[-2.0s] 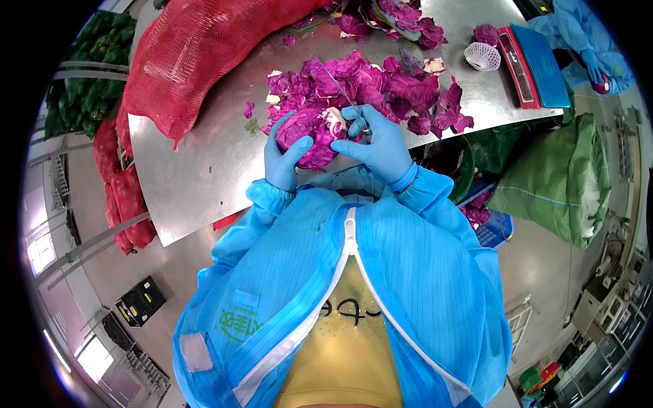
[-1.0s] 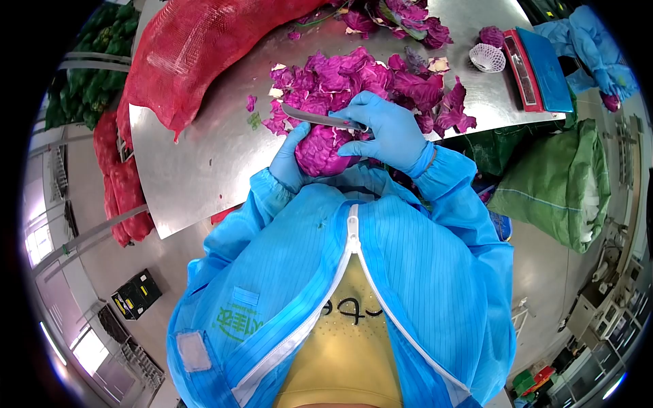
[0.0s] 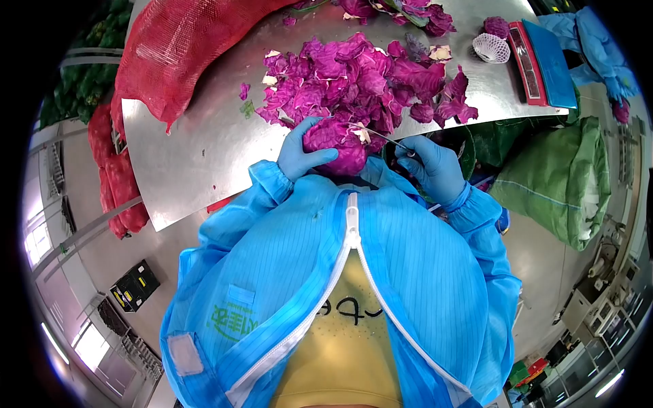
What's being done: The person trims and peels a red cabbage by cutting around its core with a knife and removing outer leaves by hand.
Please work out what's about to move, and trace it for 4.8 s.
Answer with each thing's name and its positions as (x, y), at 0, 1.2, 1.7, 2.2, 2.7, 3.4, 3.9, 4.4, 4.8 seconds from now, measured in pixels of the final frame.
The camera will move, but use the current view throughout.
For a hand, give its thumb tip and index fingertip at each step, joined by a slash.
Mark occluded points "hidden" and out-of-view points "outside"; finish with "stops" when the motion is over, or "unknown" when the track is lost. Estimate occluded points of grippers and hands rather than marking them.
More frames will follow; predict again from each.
curved knife: (384, 138) (380, 151) (380, 152) (380, 151) (381, 153) (337, 113) (328, 131) (326, 138) (331, 129)
left hand: (335, 155)/(327, 119) (321, 153)/(320, 112) (324, 157)/(322, 115) (326, 158)/(324, 116) (325, 156)/(323, 116) (328, 149)/(330, 116) (334, 145)/(338, 117) unknown
right hand: (402, 163)/(404, 147) (406, 165)/(408, 151) (409, 166)/(414, 152) (415, 158)/(417, 148) (409, 148)/(409, 133) (354, 141)/(354, 120) (351, 140)/(346, 130) (355, 139)/(349, 129) (357, 141)/(353, 129)

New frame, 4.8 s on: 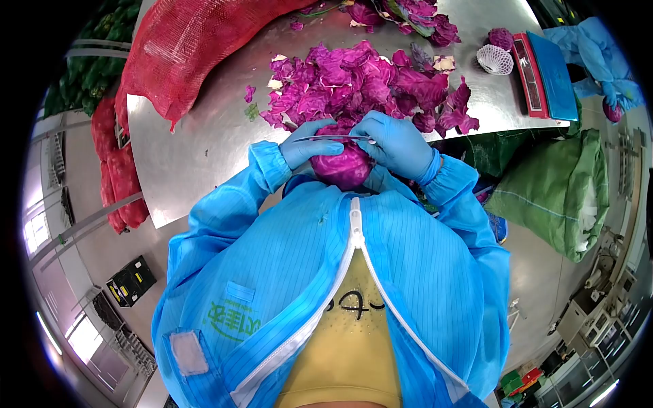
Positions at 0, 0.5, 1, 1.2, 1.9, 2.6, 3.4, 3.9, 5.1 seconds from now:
curved knife: (335, 137) (356, 105) (351, 109) (347, 114) (338, 166) (378, 107) (376, 112) (396, 165) (392, 164)
left hand: (340, 148)/(333, 122) (347, 151)/(344, 124) (351, 155)/(339, 126) (352, 155)/(346, 127) (349, 154)/(345, 130) (349, 148)/(347, 127) (344, 156)/(342, 125) (337, 158)/(338, 121) unknown
right hand: (360, 149)/(356, 137) (357, 146)/(368, 128) (366, 150)/(368, 144) (367, 150)/(372, 142) (374, 155)/(369, 146) (365, 146)/(376, 132) (382, 146)/(383, 133) (413, 179)/(413, 164) (423, 165)/(415, 143)

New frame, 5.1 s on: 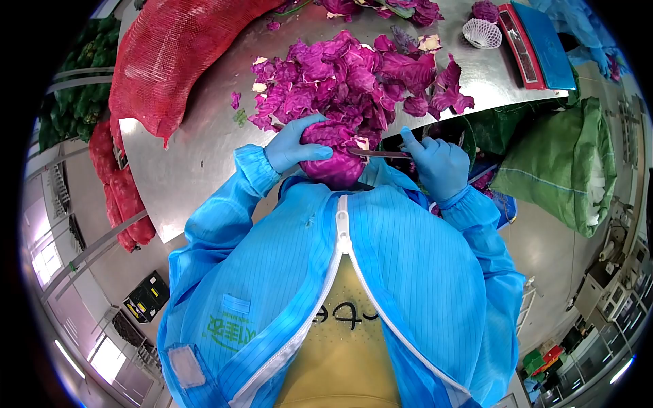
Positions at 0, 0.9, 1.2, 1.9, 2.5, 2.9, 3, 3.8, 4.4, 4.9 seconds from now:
curved knife: (384, 154) (383, 155) (427, 137) (324, 143) (383, 107) (355, 104) (351, 106) (332, 126) (342, 143) (358, 135)
right hand: (417, 151)/(405, 129) (403, 139)/(402, 121) (412, 128)/(425, 112) (366, 143)/(365, 135) (375, 130)/(375, 119) (355, 149)/(366, 136) (357, 147)/(364, 139) (367, 144)/(364, 133) (372, 147)/(369, 139) (374, 146)/(374, 138)

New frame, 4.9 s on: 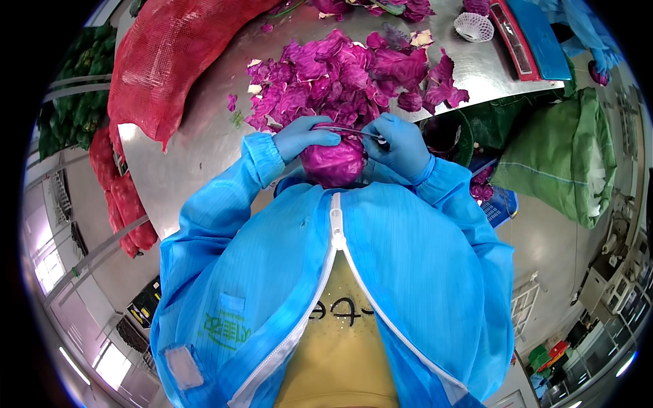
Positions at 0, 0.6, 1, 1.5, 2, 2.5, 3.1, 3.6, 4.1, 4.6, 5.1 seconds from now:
red cabbage head: (333, 156) (338, 158) (334, 151) (334, 154) (338, 156) (342, 156) (344, 158) (347, 160) (349, 160) stops
curved knife: (351, 131) (351, 107) (388, 104) (382, 160) (385, 166) (386, 163) (389, 159) (398, 162) (399, 158) (396, 160) (408, 109)
left hand: (339, 140)/(337, 124) (344, 147)/(337, 120) (334, 151)/(345, 115) (333, 151)/(346, 118) (339, 149)/(350, 120) (344, 149)/(352, 121) (350, 151)/(356, 122) (354, 154)/(360, 125) (355, 155)/(364, 125) stops
right hand: (367, 141)/(367, 133) (358, 145)/(362, 133) (382, 141)/(383, 121) (401, 179)/(400, 166) (404, 184)/(407, 171) (408, 181)/(409, 173) (413, 182)/(417, 175) (418, 185)/(420, 184) (421, 174)/(417, 193) (414, 178)/(416, 196) (395, 160)/(391, 133)

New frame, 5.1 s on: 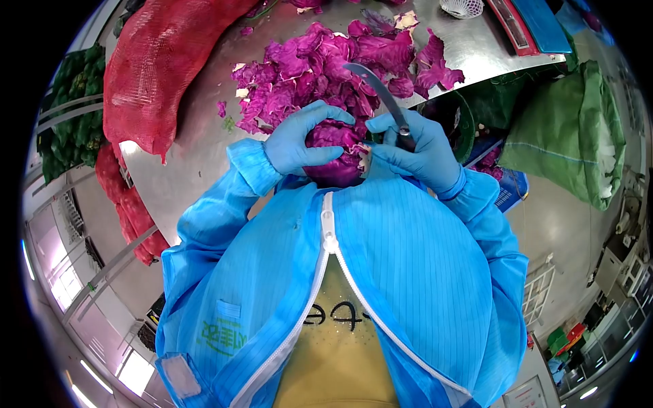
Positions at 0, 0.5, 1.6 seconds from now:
curved knife: (387, 98) (380, 103) (386, 146)
left hand: (338, 157)/(348, 121) (333, 154)/(343, 121) (325, 162)/(346, 122)
right hand: (377, 154)/(372, 125) (382, 138)/(383, 122) (415, 156)/(410, 147)

